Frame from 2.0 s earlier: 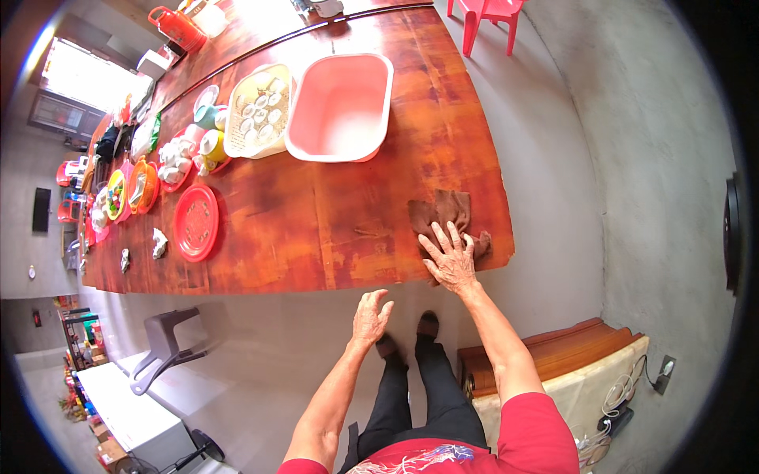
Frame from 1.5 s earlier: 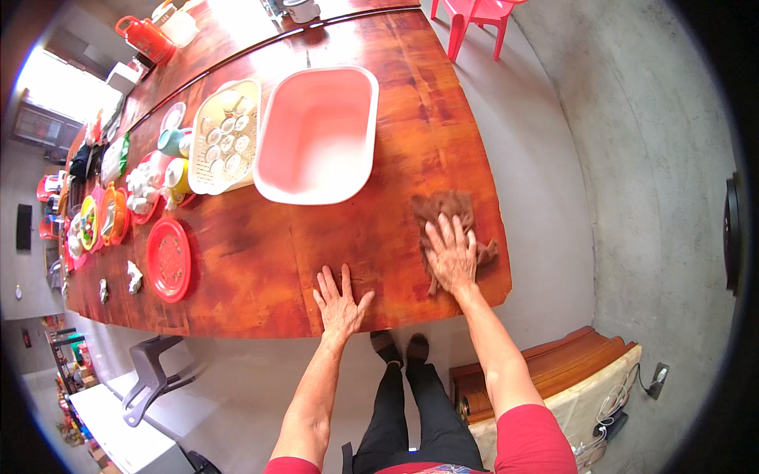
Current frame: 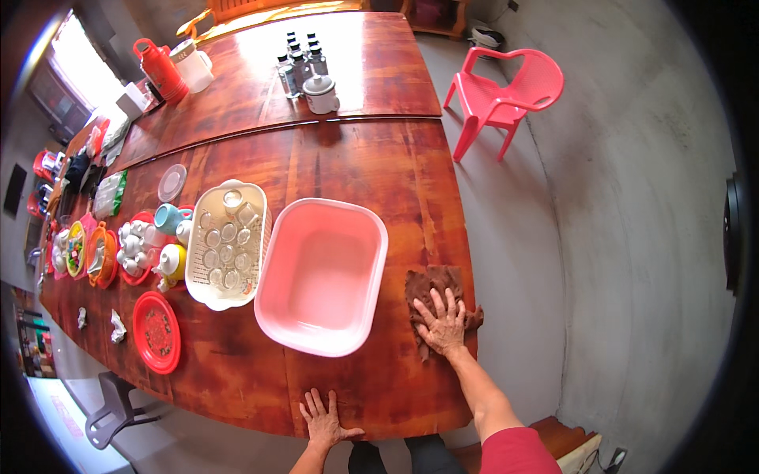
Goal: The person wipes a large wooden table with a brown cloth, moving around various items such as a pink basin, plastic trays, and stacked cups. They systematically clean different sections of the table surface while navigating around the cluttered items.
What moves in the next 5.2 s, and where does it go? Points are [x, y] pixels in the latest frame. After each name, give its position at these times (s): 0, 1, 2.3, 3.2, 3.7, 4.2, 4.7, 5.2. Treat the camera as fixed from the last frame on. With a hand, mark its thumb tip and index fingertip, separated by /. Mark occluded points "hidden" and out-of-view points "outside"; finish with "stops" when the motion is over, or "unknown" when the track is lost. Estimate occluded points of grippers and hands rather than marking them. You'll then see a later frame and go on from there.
brown cloth: [436, 306] [402, 353] [440, 246] [308, 311] [384, 292] [476, 335] [408, 395] [349, 304]
pink plastic basin: [321, 276] [321, 276] [318, 186] [311, 177] stops
left hand: [365, 433]/[330, 392] [365, 430]/[332, 387] [321, 227]/[332, 224] [298, 372]/[277, 361] [298, 373]/[274, 364] [293, 371]/[270, 362] [298, 370]/[274, 361] [307, 371]/[281, 362]
right hand: [420, 326]/[416, 302] [371, 375]/[369, 357] [423, 260]/[420, 236] [298, 338]/[287, 317] [371, 314]/[361, 292] [460, 349]/[472, 328] [378, 406]/[385, 386] [332, 324]/[321, 302]

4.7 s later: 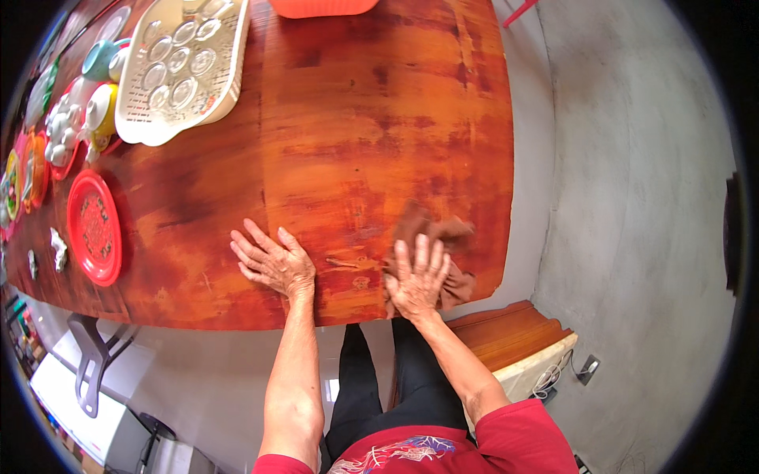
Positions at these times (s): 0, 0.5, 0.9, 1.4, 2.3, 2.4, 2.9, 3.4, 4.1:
brown cloth: [427, 255] [351, 125] [283, 146] [368, 248] [191, 158] [201, 191] [257, 265] [172, 187] [288, 278]
left hand: [280, 230]/[246, 221] [293, 229]/[255, 221] [294, 229]/[255, 223] [237, 270]/[206, 273] [222, 279]/[193, 286] [220, 281]/[193, 287] [222, 285]/[195, 287] [224, 282]/[202, 282] [214, 293]/[199, 298]
right hand: [388, 271]/[400, 242] [327, 155]/[313, 123] [268, 186]/[247, 160] [375, 286]/[349, 276] [186, 191]/[166, 175] [207, 225]/[182, 213] [269, 300]/[241, 289] [168, 213]/[150, 193] [297, 310]/[268, 302]

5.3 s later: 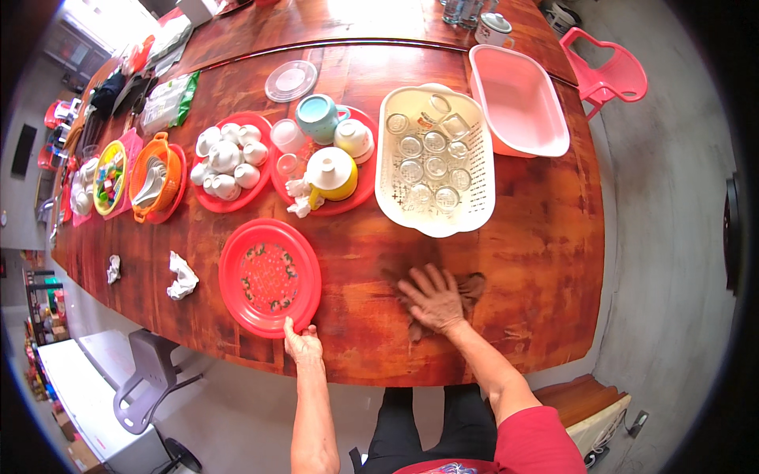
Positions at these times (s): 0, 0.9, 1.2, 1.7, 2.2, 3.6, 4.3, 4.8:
brown cloth: [434, 296] [480, 266] [475, 272] [410, 259] [314, 240] [372, 342] [255, 266] [359, 344]
red round tray with floral pattern: [270, 277] [442, 160] [435, 162] [438, 171] stops
left hand: [285, 315]/[288, 318] [422, 208]/[424, 211] [427, 207]/[427, 213] [321, 305]/[296, 305] [308, 323]/[273, 323] [297, 322]/[272, 321] [316, 325]/[277, 326] [300, 329]/[268, 325]
right hand: [411, 306]/[404, 283] [450, 279]/[453, 253] [447, 289]/[447, 263] [392, 280]/[388, 251] [299, 262]/[288, 234] [376, 374]/[356, 364] [255, 294]/[237, 278] [358, 373]/[337, 359]

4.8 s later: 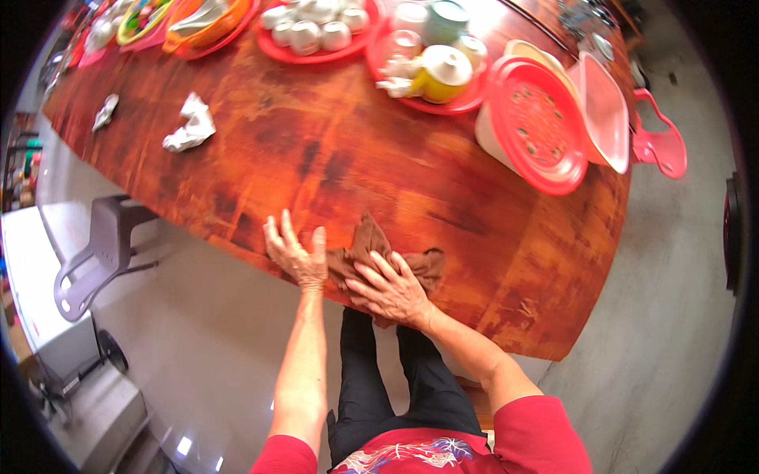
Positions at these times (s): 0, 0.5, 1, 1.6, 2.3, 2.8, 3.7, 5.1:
brown cloth: [379, 267] [520, 282] [366, 186] [467, 261] [558, 274] [549, 338] [526, 306] [446, 277]
crumpled white rag: [191, 126] [191, 126] [191, 122] [324, 90] [307, 64] [352, 66] stops
left hand: [320, 228]/[280, 212] [310, 231]/[273, 212] [185, 148]/[184, 119] [321, 108]/[318, 89] [303, 59]/[291, 47] [363, 162]/[345, 136] [392, 176]/[375, 150] [351, 224]/[344, 192]
right hand: [365, 300]/[350, 277] [505, 270]/[529, 261] [327, 186]/[344, 153] [436, 246]/[456, 221] [545, 262]/[564, 254] [553, 317]/[562, 326] [508, 294]/[531, 284] [419, 259]/[445, 239]

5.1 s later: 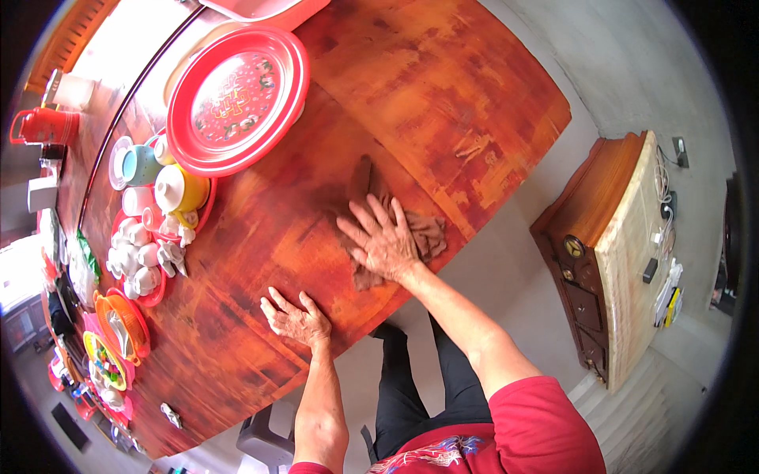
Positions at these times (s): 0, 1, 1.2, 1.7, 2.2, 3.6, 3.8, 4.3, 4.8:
brown cloth: [385, 231] [386, 253] [382, 221] [331, 161] [315, 186] [277, 217] [244, 260] [268, 255] [213, 312]
left hand: [302, 293]/[271, 290] [300, 294]/[269, 290] [302, 295]/[271, 291] [305, 296]/[272, 291] [303, 296]/[271, 291] [311, 291]/[278, 289] [302, 301]/[274, 299] [248, 370]/[231, 376] [251, 368]/[233, 375]
right hand: [355, 250]/[342, 222] [367, 284]/[352, 256] [354, 244]/[341, 216] [287, 167]/[293, 136] [286, 203]/[273, 177] [261, 238]/[242, 220] [253, 290]/[230, 281] [256, 270]/[234, 255] [216, 336]/[196, 330]

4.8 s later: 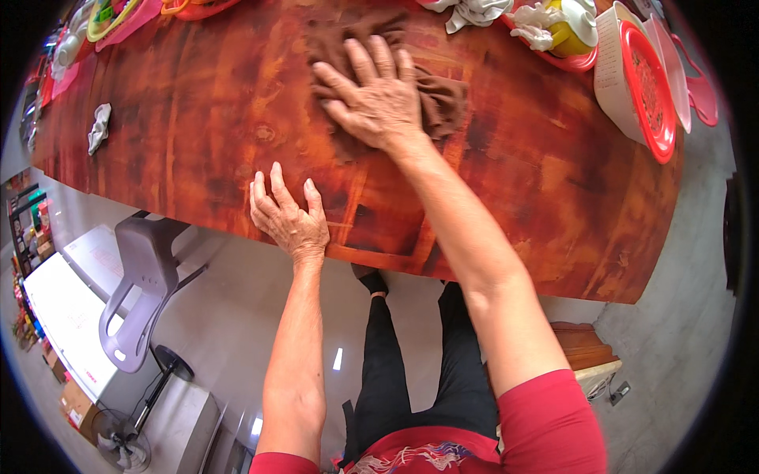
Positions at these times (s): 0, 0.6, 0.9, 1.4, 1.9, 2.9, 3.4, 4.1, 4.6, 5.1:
brown cloth: [382, 85] [487, 203] [401, 125] [287, 65] [403, 182] [334, 46] [234, 108] [388, 202] [202, 176] [356, 148]
left hand: [307, 182]/[275, 164] [312, 184]/[278, 166] [316, 187]/[280, 168] [323, 187]/[287, 168] [304, 181]/[276, 166] [323, 191]/[289, 173] [324, 189]/[290, 172] [323, 188]/[288, 167] [207, 239]/[189, 235] [207, 184]/[178, 183]
right hand: [332, 105]/[323, 69] [458, 236]/[450, 208] [374, 160]/[356, 126] [249, 86]/[232, 63] [383, 221]/[364, 192] [299, 70]/[289, 37] [227, 148]/[201, 130] [363, 241]/[350, 209] [201, 222]/[171, 205] [339, 183]/[320, 148]

